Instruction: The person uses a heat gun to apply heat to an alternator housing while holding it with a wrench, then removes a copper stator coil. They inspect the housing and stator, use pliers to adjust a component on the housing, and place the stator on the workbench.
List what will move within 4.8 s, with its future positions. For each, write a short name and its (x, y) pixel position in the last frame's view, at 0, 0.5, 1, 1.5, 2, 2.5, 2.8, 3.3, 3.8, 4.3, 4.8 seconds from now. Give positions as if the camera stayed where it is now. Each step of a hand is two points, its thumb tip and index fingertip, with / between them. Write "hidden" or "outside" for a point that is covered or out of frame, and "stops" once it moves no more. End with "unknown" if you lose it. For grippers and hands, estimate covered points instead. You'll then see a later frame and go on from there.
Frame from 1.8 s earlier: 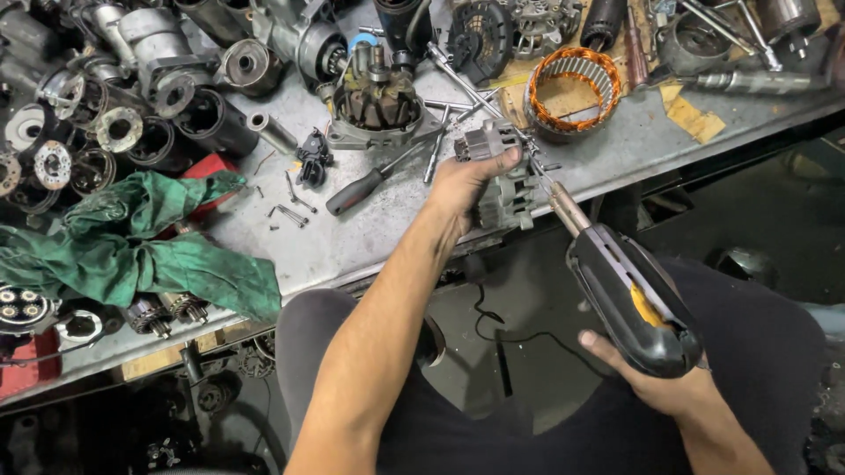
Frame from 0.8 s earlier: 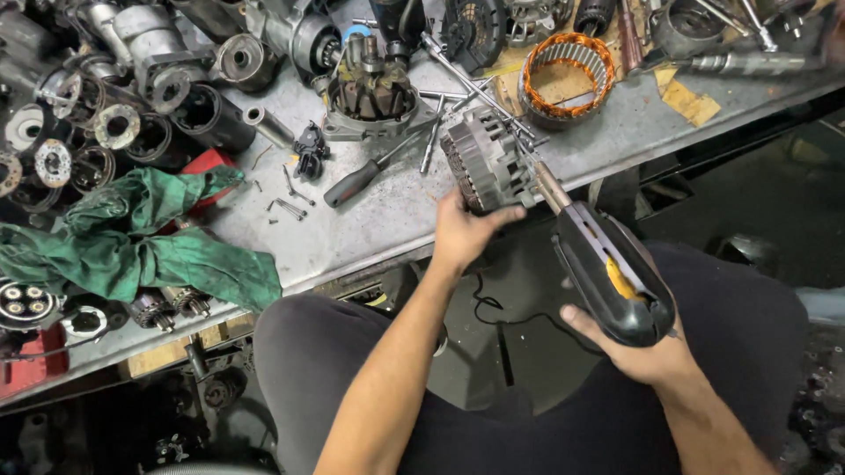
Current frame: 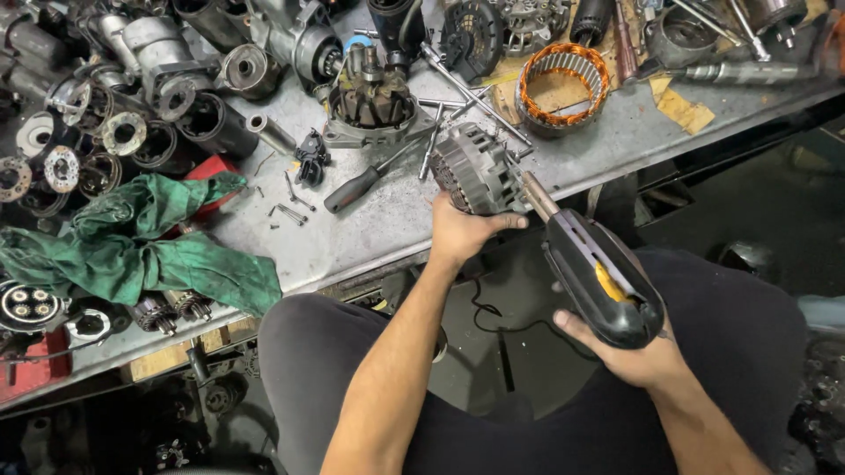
black soldering gun: (601, 277) (634, 219) (610, 144) (597, 159) (606, 159) stops
silver alternator housing: (486, 169) (485, 166) (390, 150) (279, 174) (224, 196) (219, 132) (166, 134) (100, 200) (125, 195) (205, 203) (248, 221)
dark copper stator ring: (453, 177) (444, 172) (392, 148) (352, 170) (342, 203) (347, 187) (311, 170) (303, 180) (306, 173) (345, 176) (360, 182)
small sledge hammer: hidden outside outside outside outside outside outside (499, 176) (524, 170) (537, 256) (523, 197)
left hand: (521, 223)/(499, 192) (520, 209)/(488, 173) (456, 141)/(443, 154) (381, 139)/(406, 164) (331, 155)/(381, 156) (342, 160)/(371, 196) (332, 147)/(358, 183) (316, 143)/(360, 153) (327, 141)/(360, 150) (363, 146)/(397, 164) (400, 165)/(416, 181)
right hand: (561, 324)/(582, 255) (589, 251)/(677, 181) (595, 183)/(652, 131) (578, 172)/(607, 162) (481, 21)/outside outside outside (520, 210)/(521, 160) (523, 209)/(547, 206) (535, 293)/(539, 247) (546, 227)/(554, 218)

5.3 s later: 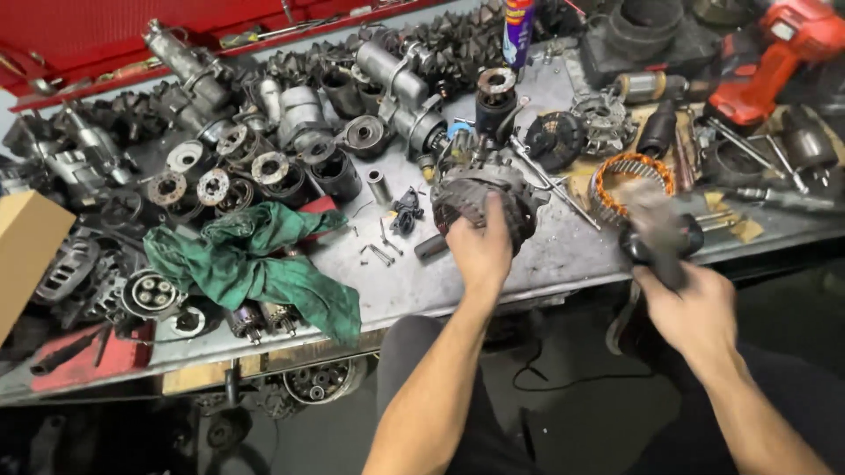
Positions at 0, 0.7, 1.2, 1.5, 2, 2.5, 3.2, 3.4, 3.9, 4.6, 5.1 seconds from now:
silver alternator housing: (499, 194) (515, 198) (528, 196) (535, 208) stops
dark copper stator ring: (462, 214) (479, 212) (500, 221) (496, 209) (467, 204) (462, 215) (544, 254) (558, 266) (563, 264) (574, 269) (579, 273)
small sledge hammer: (657, 240) (624, 231) (692, 230) (651, 247) (622, 237) (573, 145) (591, 152) stops
left hand: (491, 198)/(501, 221) (503, 197)/(505, 234) (491, 194)/(511, 198) (478, 189)/(493, 201) (415, 204)/(435, 197) (410, 219)/(424, 217) (500, 273)/(527, 225) (520, 286)/(552, 226) (528, 288)/(558, 230) (518, 281)/(556, 232) (526, 286)/(563, 239)
right hand: (645, 276)/(658, 281) (626, 271)/(635, 275) (656, 267)/(668, 278) (635, 281)/(650, 276) (620, 280)/(629, 283) (588, 173)/(611, 170) (585, 223)/(549, 174) (600, 241)/(573, 209) (606, 258)/(598, 215) (617, 266)/(613, 220) (609, 259)/(608, 230)

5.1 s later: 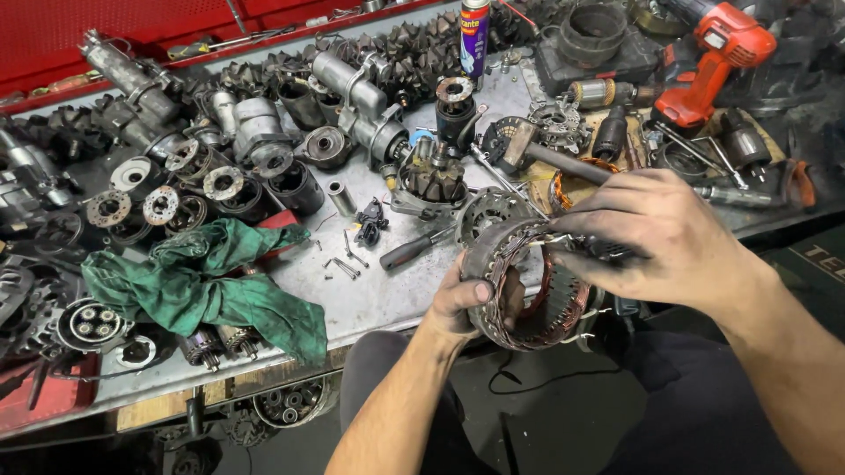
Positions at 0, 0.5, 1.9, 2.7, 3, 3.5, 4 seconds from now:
silver alternator housing: (492, 211) (492, 211) (492, 211) (460, 223) (473, 223) (498, 236) (501, 217)
dark copper stator ring: (528, 284) (522, 280) (469, 284) (375, 273) stops
black-handled screwdriver: (409, 251) (409, 251) (409, 243) (396, 230) stops
left hand: (486, 295)/(522, 245) (490, 287)/(516, 253) (389, 209)/(396, 238) (468, 227)/(452, 249) (483, 211)/(454, 238) (466, 224)/(480, 197) (467, 238)/(462, 197)
right hand: (566, 264)/(563, 235) (572, 256)/(567, 221) (485, 289)/(486, 296) (517, 211)/(545, 205) (522, 212)/(531, 207) (568, 284)/(585, 286) (570, 300)/(605, 237)

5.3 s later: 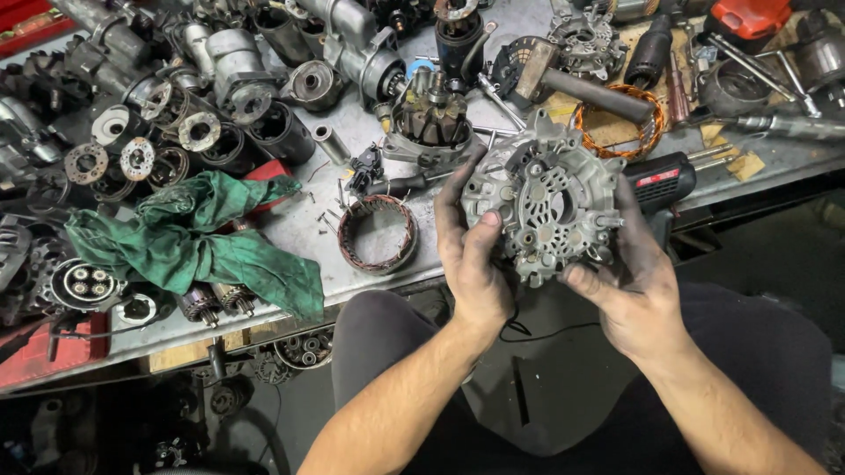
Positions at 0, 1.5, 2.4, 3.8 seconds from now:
silver alternator housing: (544, 205) (535, 207) (545, 210) (572, 205)
left hand: (495, 224)/(474, 164) (496, 214)/(469, 166) (508, 224)/(480, 174) (510, 222)/(511, 155)
right hand: (564, 283)/(614, 178) (563, 268)/(600, 182) (556, 276)/(605, 193) (624, 194)/(638, 168)

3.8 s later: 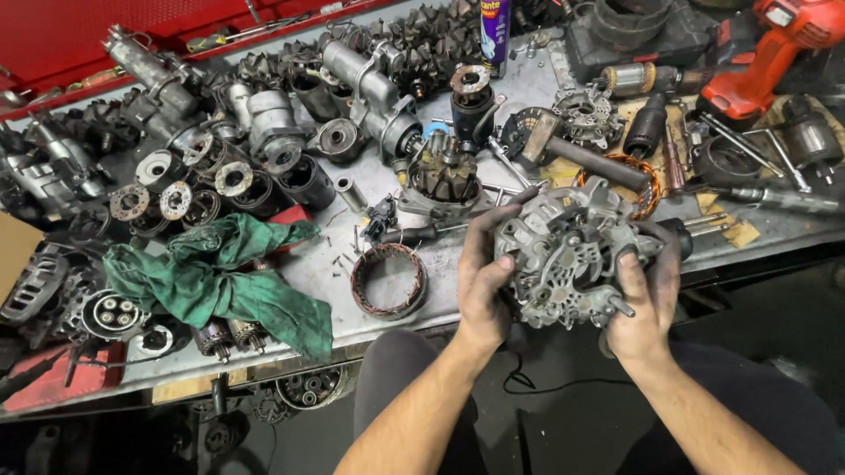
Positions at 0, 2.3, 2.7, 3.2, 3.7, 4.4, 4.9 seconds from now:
silver alternator housing: (570, 257) (563, 255) (553, 263) (554, 265) (530, 236) (536, 231) (542, 245)
orange-handled long-nose pliers: hidden hidden (682, 257) (651, 240) (652, 317) (613, 322) (606, 330)
left hand: (513, 270)/(515, 209) (521, 225)/(527, 204) (506, 224)/(518, 210) (500, 219)/(517, 218) (475, 220)/(478, 204) (487, 233)/(482, 210) (500, 241)/(492, 221)

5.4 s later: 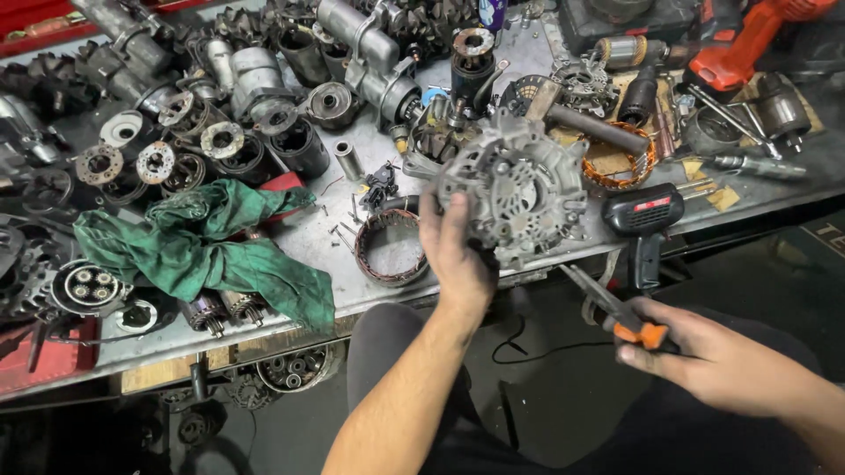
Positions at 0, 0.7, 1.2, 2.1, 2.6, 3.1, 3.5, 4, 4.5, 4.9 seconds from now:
silver alternator housing: (515, 189) (524, 193) (524, 191) (550, 217) (556, 229) (558, 225) (554, 216) (557, 219) (544, 220) (549, 230)
orange-handled long-nose pliers: (627, 319) (549, 320) (555, 326) (628, 317) (619, 319) (635, 319) (638, 279) (620, 282) (673, 292) (642, 317)
left hand: (463, 203)/(459, 170) (467, 209)/(472, 181) (477, 210)/(470, 172) (504, 229)/(505, 198) (504, 237)/(507, 192) (502, 230)/(505, 193) (504, 220)/(502, 190) (511, 225)/(511, 198) (500, 215)/(501, 194) (502, 218)/(490, 201)
right hand: (633, 362)/(637, 314) (535, 345)/(526, 332) (537, 348)/(535, 355) (641, 346)/(643, 306) (623, 347)/(625, 312) (646, 347)/(636, 313) (575, 291)/(628, 225) (583, 281)/(618, 239) (642, 336)/(636, 297) (647, 351)/(637, 337)

